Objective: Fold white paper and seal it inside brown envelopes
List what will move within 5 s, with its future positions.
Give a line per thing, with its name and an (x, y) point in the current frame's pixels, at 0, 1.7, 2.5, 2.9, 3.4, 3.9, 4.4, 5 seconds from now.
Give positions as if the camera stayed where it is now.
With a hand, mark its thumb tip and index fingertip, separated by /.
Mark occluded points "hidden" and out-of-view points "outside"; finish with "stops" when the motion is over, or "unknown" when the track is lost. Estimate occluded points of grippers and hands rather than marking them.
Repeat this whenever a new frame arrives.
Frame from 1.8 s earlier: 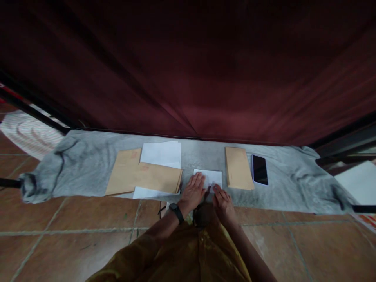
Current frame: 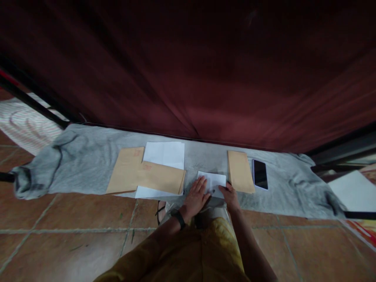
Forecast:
folded white paper: (211, 184) (212, 189) (200, 186) (199, 186) (193, 185) (192, 184) (194, 185) (196, 183)
brown envelope: (162, 178) (162, 178) (160, 178) (161, 178) (163, 179) (166, 179) (171, 181) (175, 181)
left hand: (208, 194)/(208, 181) (169, 194)/(180, 169) (174, 192)/(182, 167) (173, 192)/(181, 167) (174, 192)/(184, 169) (178, 193)/(187, 169) (180, 194)/(191, 171) (183, 195)/(195, 173)
right hand: (218, 185)/(217, 184) (220, 195)/(217, 192) (208, 189)/(208, 192) (208, 189)/(211, 193) (202, 189)/(201, 191) (203, 184)/(201, 185) (197, 185)/(196, 183) (198, 187)/(194, 187)

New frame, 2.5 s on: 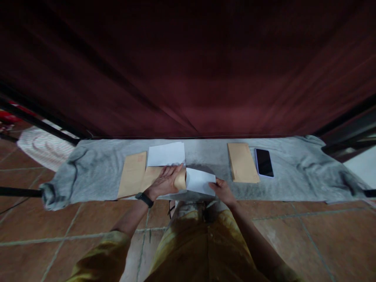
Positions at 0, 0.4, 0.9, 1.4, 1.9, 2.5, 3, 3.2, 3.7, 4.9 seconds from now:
brown envelope: (163, 179) (164, 179) (166, 179) (168, 179) (173, 180) (177, 180) (179, 180) (179, 180) (197, 163) (206, 165)
left hand: (177, 190)/(182, 165) (177, 190)/(181, 165) (178, 190)/(184, 167) (181, 191)/(186, 167) (183, 191)/(191, 168) (187, 192)/(195, 170) (188, 193)/(196, 170) (189, 193)/(197, 171) (196, 181)/(187, 169) unknown
right hand: (210, 184)/(209, 187) (210, 183)/(213, 187) (205, 185)/(204, 186) (204, 180)/(203, 181) (199, 181)/(198, 179) (200, 183)/(197, 184) (200, 183)/(198, 184) (200, 184)/(199, 184) (210, 178)/(209, 176) (219, 188)/(215, 182)

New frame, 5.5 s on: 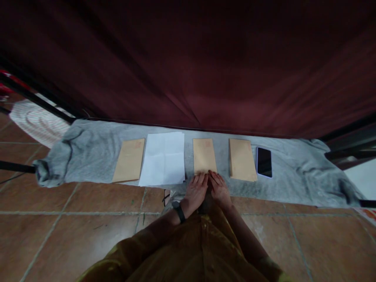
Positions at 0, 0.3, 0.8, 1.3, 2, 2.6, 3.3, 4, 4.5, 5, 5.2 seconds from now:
left hand: (204, 185)/(206, 174) (206, 196)/(207, 180) (205, 195)/(207, 180) (207, 197)/(208, 179) (208, 188)/(208, 176) (199, 195)/(200, 177) (198, 190)/(201, 178) (198, 181)/(200, 181) (197, 180)/(200, 179) (199, 175)/(200, 177) (198, 174)/(200, 175)
right hand: (211, 184)/(206, 175) (210, 180)/(205, 174) (204, 166)/(200, 160) (202, 157)/(199, 150) (210, 181)/(207, 171) (209, 181)/(208, 171) (212, 187)/(208, 177) (213, 178)/(210, 177) stops

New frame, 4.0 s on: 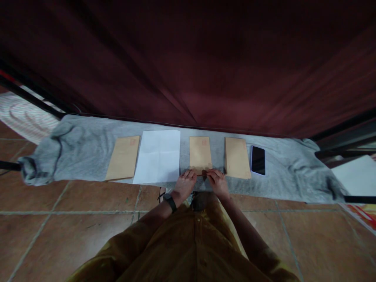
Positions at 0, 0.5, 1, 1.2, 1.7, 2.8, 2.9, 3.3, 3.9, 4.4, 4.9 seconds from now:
left hand: (193, 179)/(195, 178) (192, 178)/(195, 177) (194, 173)/(195, 174) (194, 172)/(195, 173) (196, 184)/(204, 176) (200, 194)/(199, 177) (201, 195)/(199, 177) (202, 194)/(203, 175) (196, 192)/(197, 175) (193, 191)/(196, 175) (198, 190)/(198, 174)
right hand: (208, 175)/(206, 175) (208, 174)/(207, 174) (207, 174)/(207, 174) (208, 174)/(207, 173) (210, 173)/(207, 172) (206, 186)/(204, 175) (206, 186)/(204, 175) (206, 186)/(204, 174) (209, 185)/(209, 174) (198, 186)/(197, 175) (205, 185)/(204, 174)

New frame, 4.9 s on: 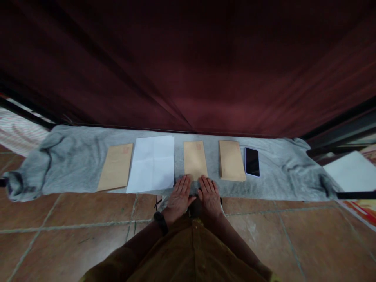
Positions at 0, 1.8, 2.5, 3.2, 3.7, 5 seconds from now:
brown envelope: (195, 161) (202, 157) (197, 162) stops
left hand: (193, 196)/(193, 179) (199, 179)/(197, 178) (192, 180)/(190, 178) (189, 181)/(190, 175) (199, 195)/(200, 183) (203, 196)/(203, 184)
right hand: (200, 190)/(199, 179) (205, 177)/(205, 184) (204, 184)/(202, 186) (200, 190)/(197, 180) (202, 189)/(200, 178) (201, 159)/(201, 153)

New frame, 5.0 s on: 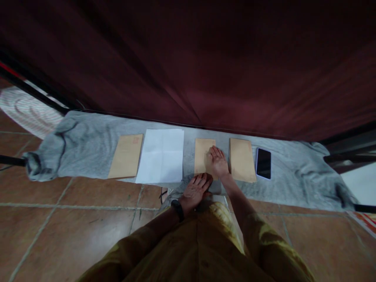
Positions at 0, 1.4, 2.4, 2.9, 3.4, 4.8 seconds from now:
left hand: (210, 193)/(211, 181) (198, 196)/(201, 179) (199, 191)/(202, 179) (201, 191)/(207, 178) (201, 194)/(201, 178) (196, 189)/(208, 178)
right hand: (210, 156)/(210, 149) (217, 182)/(212, 169) (215, 189)/(213, 178) (214, 189)/(213, 179) (215, 189)/(213, 178) (215, 175)/(215, 174)

